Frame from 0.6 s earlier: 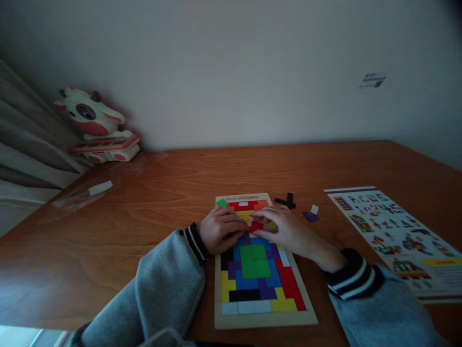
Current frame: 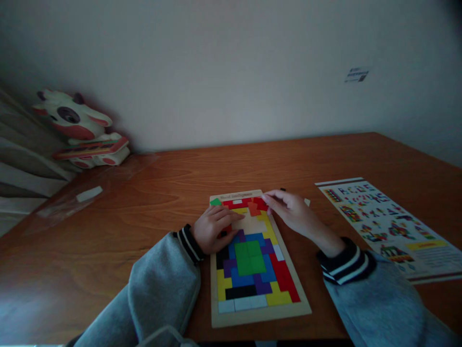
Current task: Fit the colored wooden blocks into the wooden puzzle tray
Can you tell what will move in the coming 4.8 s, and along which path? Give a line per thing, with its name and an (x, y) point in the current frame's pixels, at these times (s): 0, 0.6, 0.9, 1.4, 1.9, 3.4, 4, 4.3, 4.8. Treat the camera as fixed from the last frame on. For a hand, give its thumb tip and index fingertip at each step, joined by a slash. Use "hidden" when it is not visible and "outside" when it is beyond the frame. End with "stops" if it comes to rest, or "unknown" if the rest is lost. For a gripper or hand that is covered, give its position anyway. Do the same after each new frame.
red zigzag block: (261, 231) (275, 241) (263, 235) (257, 222) (256, 220) hidden hidden (259, 223) (259, 223)
yellow T-shaped block: (241, 212) (241, 212) (241, 212) (241, 212) (241, 212) (241, 211) (251, 228) stops
left hand: (236, 232)/(244, 217) (236, 231)/(243, 222) (236, 232)/(244, 223) (236, 232)/(244, 224) (236, 232)/(244, 225) (232, 220)/(239, 211) (238, 235)/(245, 228) (240, 243)/(248, 236) (238, 235)/(245, 224)
right hand: (264, 198)/(259, 200) (274, 248)/(270, 228) (265, 243)/(269, 225) (257, 227)/(263, 215) (258, 226)/(266, 215) (245, 213)/(245, 216) (251, 221)/(252, 223) (251, 227)/(250, 220) (276, 193)/(273, 194)

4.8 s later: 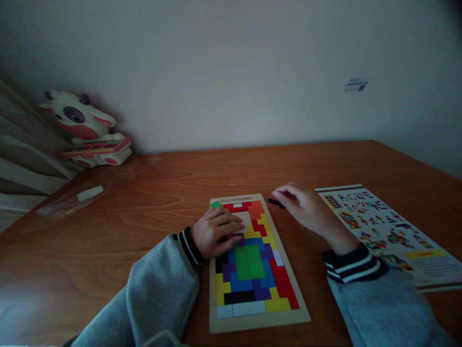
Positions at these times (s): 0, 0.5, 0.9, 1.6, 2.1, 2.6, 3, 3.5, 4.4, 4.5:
small green square block: (216, 205) (216, 207) (217, 204) (218, 209) (219, 210) (218, 211) (219, 211) (221, 212) (225, 215) (225, 215)
left hand: (238, 239)/(246, 228) (221, 212)/(221, 201) (215, 207)/(218, 201) (214, 211)/(220, 206) (219, 214)/(225, 208) (219, 215)/(224, 209) (219, 216)/(225, 210) (221, 216)/(225, 209) (223, 219)/(229, 213) (224, 220)/(228, 213)
right hand: (277, 198)/(274, 198) (283, 206)/(282, 193) (287, 198)/(281, 194) (287, 194)/(285, 189) (287, 193)/(287, 192) (296, 203)/(294, 197) (297, 216)/(296, 210) (288, 198)/(285, 196) stops

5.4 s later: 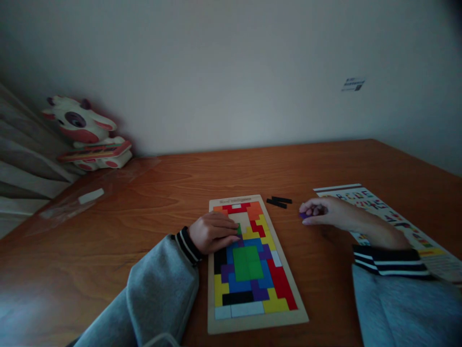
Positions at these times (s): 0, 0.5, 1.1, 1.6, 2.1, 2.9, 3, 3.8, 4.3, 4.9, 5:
purple block: (305, 216) (307, 221) (288, 219) (276, 213) (274, 211) (270, 211) (272, 209) (270, 214) (256, 216) (238, 219) (239, 218)
left hand: (237, 240)/(241, 235) (236, 239)/(241, 235) (236, 238)/(241, 234) (236, 238)/(240, 234) (236, 237)/(241, 232) (234, 232)/(236, 232) (232, 228)/(235, 229) (216, 212)/(220, 205) (216, 203)/(219, 201) (224, 213)/(228, 209) (225, 214)/(229, 210)
right hand: (304, 222)/(300, 215) (307, 228)/(302, 216) (286, 222)/(284, 216) (275, 216)/(274, 214) (271, 214)/(266, 210) (269, 215)/(262, 209) (270, 212)/(264, 211) (275, 218)/(270, 214) (273, 205)/(268, 203) (235, 218)/(239, 221) (236, 221)/(239, 219)

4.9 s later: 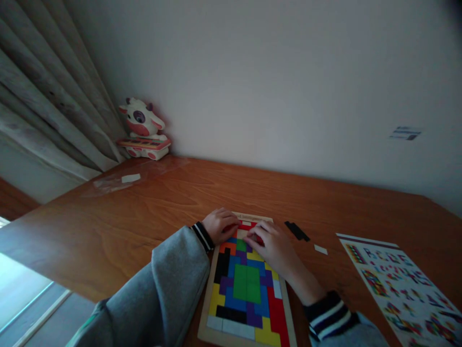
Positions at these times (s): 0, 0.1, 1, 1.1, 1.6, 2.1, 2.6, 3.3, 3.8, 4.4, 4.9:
black bar block: (294, 230) (294, 230) (294, 224) (294, 224) (245, 234) (245, 238) (252, 242) stops
black bar block: (301, 232) (301, 232) (301, 232) (301, 232) (301, 232) (301, 232) (291, 226) (249, 235) (253, 238) stops
purple block: (252, 238) (252, 238) (255, 250) stops
small white block: (320, 250) (320, 250) (320, 250) (320, 250) (320, 250) (320, 250) (320, 250) (320, 250) (320, 250) (291, 225) (254, 227)
right hand: (247, 236)/(249, 239) (246, 238)/(249, 238) (295, 227)/(292, 222) (296, 227)/(290, 220) (249, 235)/(245, 234) (255, 228)/(258, 225) (295, 227)/(295, 228) (251, 234)/(259, 217) (315, 235)/(319, 231) (294, 227)/(291, 227) (254, 236)/(250, 231)

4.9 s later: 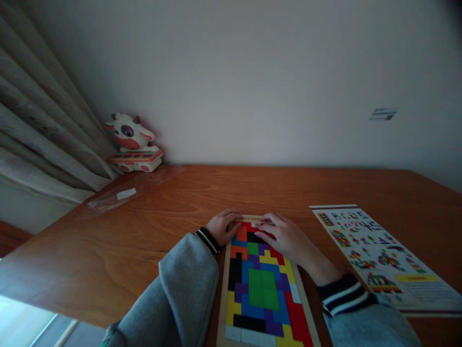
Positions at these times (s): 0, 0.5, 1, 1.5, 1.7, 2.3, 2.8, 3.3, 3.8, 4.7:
wooden puzzle tray: (263, 280) (263, 280) (263, 280) (266, 272) (268, 265) (273, 233) (279, 225) (217, 229) (218, 232) hidden
small white block: (256, 225) (214, 194) stops
left hand: (241, 225)/(245, 220) (234, 222)/(238, 215) (219, 243)/(223, 232) (227, 256)/(232, 245) (230, 247)/(234, 238) (242, 221)/(246, 215) (224, 209)/(228, 205) (189, 211)/(191, 208) (201, 218)/(204, 214) (211, 206)/(214, 204)
right hand: (258, 233)/(254, 229) (298, 223)/(297, 216) (306, 250)/(305, 238) (300, 274)/(291, 262) (301, 259)/(293, 251) (298, 209)/(290, 218) (321, 211)/(284, 203) (202, 254)/(210, 232) (235, 228)/(245, 211) unknown

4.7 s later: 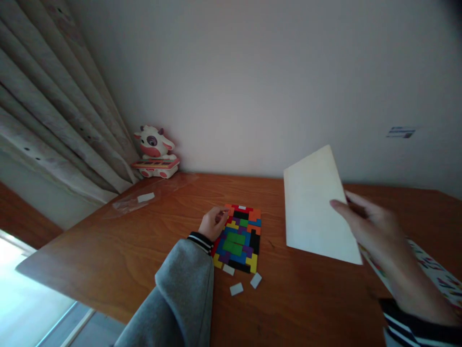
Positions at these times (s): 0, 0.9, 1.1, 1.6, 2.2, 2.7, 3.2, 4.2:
bunch of colored wooden blocks: (238, 241) (237, 241) (237, 238) (233, 235) (235, 236) (235, 239) (234, 237) (232, 231)
left hand: (226, 214)/(228, 212) (241, 237)/(240, 222) (235, 230)/(235, 219) (239, 232)/(238, 216) (233, 218)/(225, 212) (230, 219)/(228, 214) (238, 226)/(235, 218) (241, 247)/(245, 229)

